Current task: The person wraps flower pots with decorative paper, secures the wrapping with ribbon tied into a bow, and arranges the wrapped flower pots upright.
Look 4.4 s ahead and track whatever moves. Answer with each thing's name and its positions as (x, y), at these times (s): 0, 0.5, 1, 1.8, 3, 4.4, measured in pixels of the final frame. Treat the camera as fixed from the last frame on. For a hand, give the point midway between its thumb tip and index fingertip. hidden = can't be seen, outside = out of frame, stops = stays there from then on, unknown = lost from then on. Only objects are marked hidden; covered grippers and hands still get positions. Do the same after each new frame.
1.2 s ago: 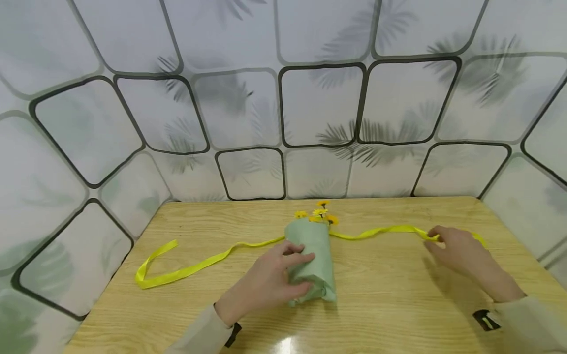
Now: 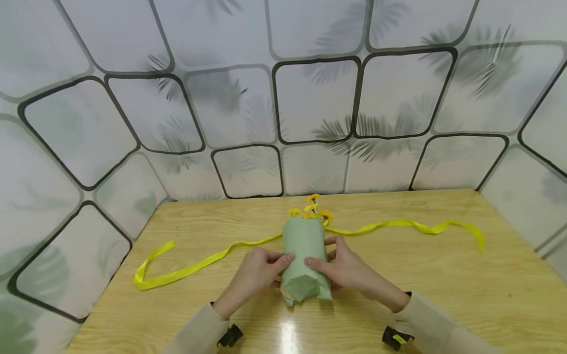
green paper-wrapped flower pot: (305, 252) (309, 251) (295, 219) (297, 222) (311, 235) (308, 235)
yellow ribbon: (278, 237) (278, 237) (278, 237) (278, 237) (346, 239) (279, 250)
left hand: (293, 256) (296, 253) (285, 224) (285, 222) (298, 235) (296, 233)
right hand: (314, 250) (318, 246) (308, 219) (313, 219) (338, 235) (309, 251)

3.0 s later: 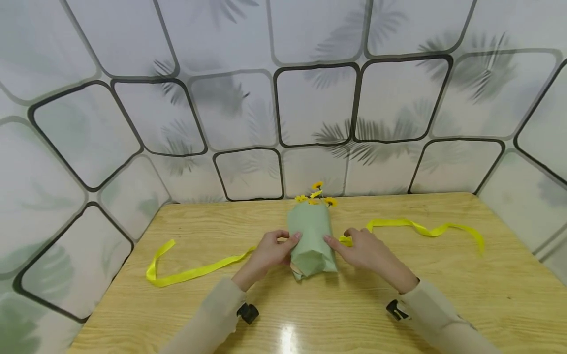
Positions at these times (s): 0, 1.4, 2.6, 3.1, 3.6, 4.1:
yellow ribbon: (346, 240) (279, 251) stops
left hand: (298, 236) (296, 235) (234, 228) (153, 253) unknown
right hand: (337, 236) (309, 251) (302, 248) stops

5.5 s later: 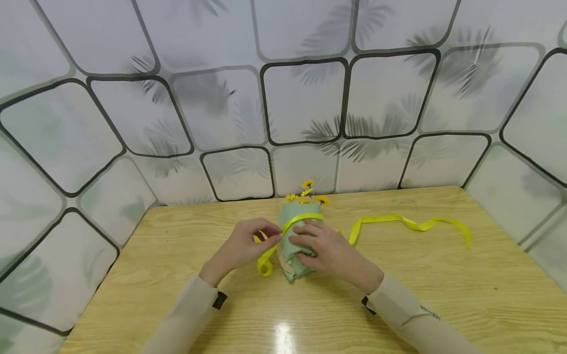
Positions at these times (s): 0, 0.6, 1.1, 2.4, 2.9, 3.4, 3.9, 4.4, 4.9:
yellow ribbon: (291, 222) (289, 224) (295, 221) (303, 221) (319, 224) (323, 224) (327, 230) (314, 226) (324, 225)
left hand: (282, 236) (290, 256) (291, 256) (308, 248) stops
right hand: (293, 249) (295, 235) (302, 216) (315, 219) (339, 225) (363, 224) (359, 226) (322, 228) (341, 229)

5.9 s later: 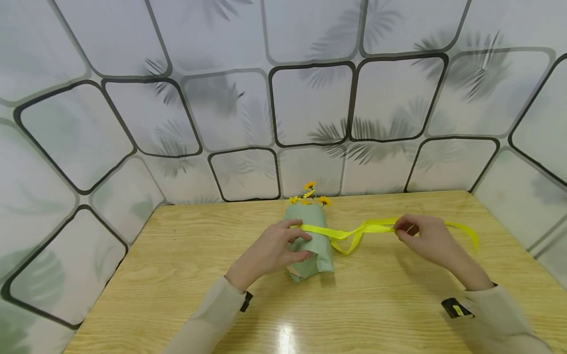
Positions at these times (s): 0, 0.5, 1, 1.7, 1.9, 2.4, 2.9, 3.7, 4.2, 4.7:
right hand: (394, 232) (401, 234) (352, 230) (341, 236) (351, 233) (375, 233) (399, 236) (431, 223) unknown

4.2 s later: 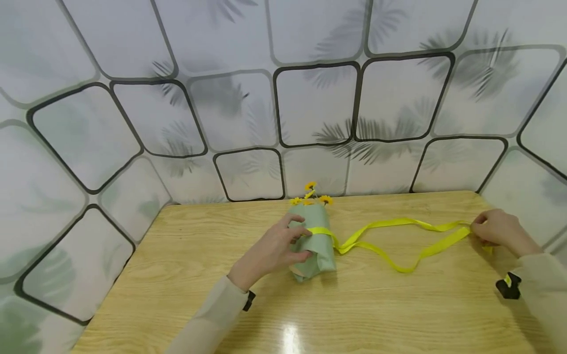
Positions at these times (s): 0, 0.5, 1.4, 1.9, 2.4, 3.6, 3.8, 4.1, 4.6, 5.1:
yellow ribbon: (336, 241) (336, 242) (337, 243) (336, 240) (328, 231) (317, 224) (315, 224) (312, 224) (312, 224) (307, 224)
left hand: (311, 246) (311, 246) (313, 244) (316, 245) (316, 246) (311, 241) (309, 242) (310, 245) (299, 231) (296, 228)

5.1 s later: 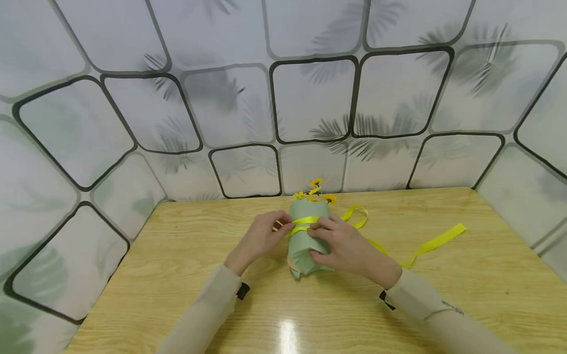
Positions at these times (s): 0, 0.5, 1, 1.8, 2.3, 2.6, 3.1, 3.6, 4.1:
left hand: (293, 226) (245, 243) (204, 251) (289, 223) (294, 226) (286, 233) (265, 242) (257, 238) (280, 223)

